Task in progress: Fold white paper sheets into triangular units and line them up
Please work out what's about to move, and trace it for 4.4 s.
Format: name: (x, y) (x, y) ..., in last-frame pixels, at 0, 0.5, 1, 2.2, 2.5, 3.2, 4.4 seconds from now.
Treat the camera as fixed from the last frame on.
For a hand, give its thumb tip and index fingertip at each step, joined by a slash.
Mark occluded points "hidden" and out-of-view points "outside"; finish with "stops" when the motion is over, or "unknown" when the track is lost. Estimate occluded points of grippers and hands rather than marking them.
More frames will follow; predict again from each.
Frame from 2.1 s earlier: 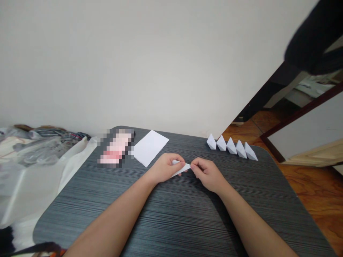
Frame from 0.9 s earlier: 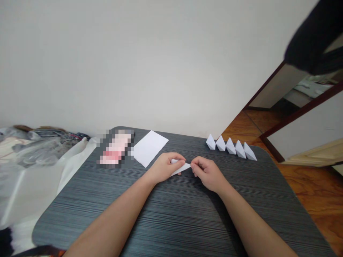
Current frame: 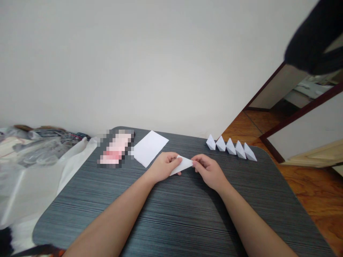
white folded paper piece: (183, 164) (182, 164) (190, 163) (188, 160) (188, 159) (184, 164) (182, 160)
left hand: (183, 158)/(184, 166) (180, 153)/(186, 157) (183, 160)/(182, 163) (182, 160)/(183, 165) (182, 160)/(184, 162) (186, 166)/(189, 166) (184, 161)/(186, 165)
right hand: (195, 163)/(192, 163) (191, 167)/(184, 159) (190, 171)/(186, 167) (196, 160)/(197, 156) (197, 161)/(198, 157) (193, 166)/(193, 168) (194, 165)/(187, 160)

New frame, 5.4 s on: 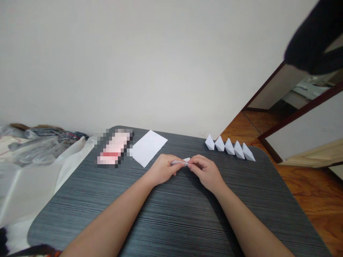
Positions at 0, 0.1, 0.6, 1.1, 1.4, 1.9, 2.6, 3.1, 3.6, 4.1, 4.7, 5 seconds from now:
left hand: (184, 163)/(185, 170) (185, 164)/(185, 171) (185, 164)/(186, 168) (185, 164)/(186, 166) (183, 162)/(184, 166) (184, 164)/(186, 161) (183, 163)/(185, 166) stops

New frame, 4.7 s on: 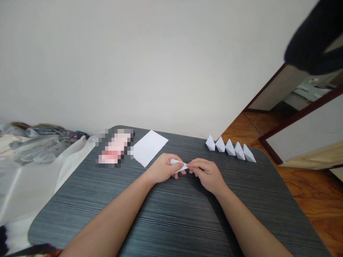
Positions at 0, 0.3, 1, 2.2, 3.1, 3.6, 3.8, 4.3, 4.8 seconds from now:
left hand: (184, 164)/(185, 169) (184, 164)/(185, 168) (186, 166)/(186, 170) (184, 168)/(186, 171) (184, 167)/(186, 171) (185, 164)/(186, 169) (184, 164)/(185, 169) (182, 159)/(183, 162) (184, 163)/(184, 165)
right hand: (193, 167)/(187, 168) (193, 167)/(186, 169) (190, 167)/(188, 173) (187, 170)/(188, 175) (188, 169)/(188, 174) (189, 169)/(189, 174) (191, 168)/(190, 174) (194, 164)/(195, 170) (196, 160)/(194, 164)

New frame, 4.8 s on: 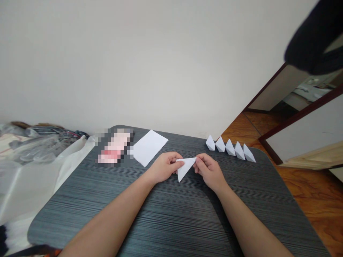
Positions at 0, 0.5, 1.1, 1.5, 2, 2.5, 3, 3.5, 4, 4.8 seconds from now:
white folded paper piece: (184, 167) (189, 168) (187, 169) (186, 164) (185, 164) (186, 158) (185, 162) (185, 159) (185, 162) (187, 163)
left hand: (184, 163)/(184, 164) (186, 164)/(188, 169) (191, 179)/(192, 169) (188, 168)/(189, 156) (183, 164)/(187, 153) (182, 158)/(184, 152) (185, 163)/(187, 160) (184, 160)/(187, 160) (184, 164)/(187, 163) (185, 162)/(187, 168)
right hand: (197, 160)/(195, 164) (192, 165)/(192, 167) (188, 169)/(189, 169) (190, 166)/(189, 160) (194, 163)/(188, 158) (197, 164)/(188, 157) (193, 166)/(187, 157) (195, 161)/(192, 167) stops

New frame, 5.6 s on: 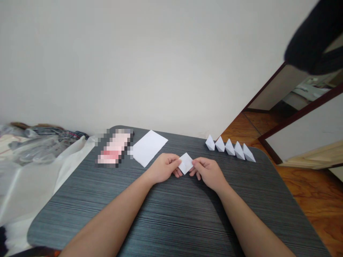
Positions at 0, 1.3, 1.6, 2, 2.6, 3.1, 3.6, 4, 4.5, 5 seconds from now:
white folded paper piece: (186, 163) (186, 173) (186, 174) (183, 165) (183, 166) (184, 163) stops
left hand: (183, 161)/(184, 169) (187, 172)/(184, 179) (187, 173)/(183, 180) (186, 164)/(186, 170) (184, 160)/(184, 169) (186, 167)/(186, 166) (187, 169)/(187, 166) (187, 166)/(186, 165) (183, 159)/(185, 168) (183, 159)/(184, 169)

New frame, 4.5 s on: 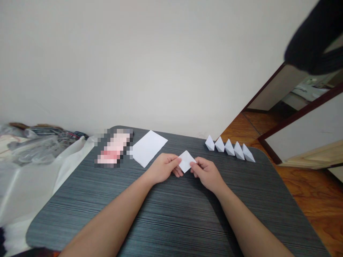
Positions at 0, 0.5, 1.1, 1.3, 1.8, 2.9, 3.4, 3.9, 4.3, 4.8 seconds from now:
white folded paper piece: (186, 161) (186, 163) (183, 166) (183, 164) (183, 168) (186, 168) stops
left hand: (183, 159)/(184, 169) (183, 159)/(184, 169) (184, 161)/(185, 169) (183, 160)/(184, 167) (184, 162)/(186, 171) (188, 170)/(188, 171) (187, 165)/(187, 172) (186, 164)/(186, 172) (186, 163)/(185, 173) (187, 167)/(184, 174)
right hand: (192, 163)/(193, 171) (193, 162)/(193, 170) (192, 164)/(191, 170) (191, 168)/(188, 161) (190, 169)/(187, 170) (193, 164)/(192, 167) (193, 164)/(191, 160) (192, 163)/(191, 169) (191, 165)/(190, 170) (189, 166)/(191, 173)

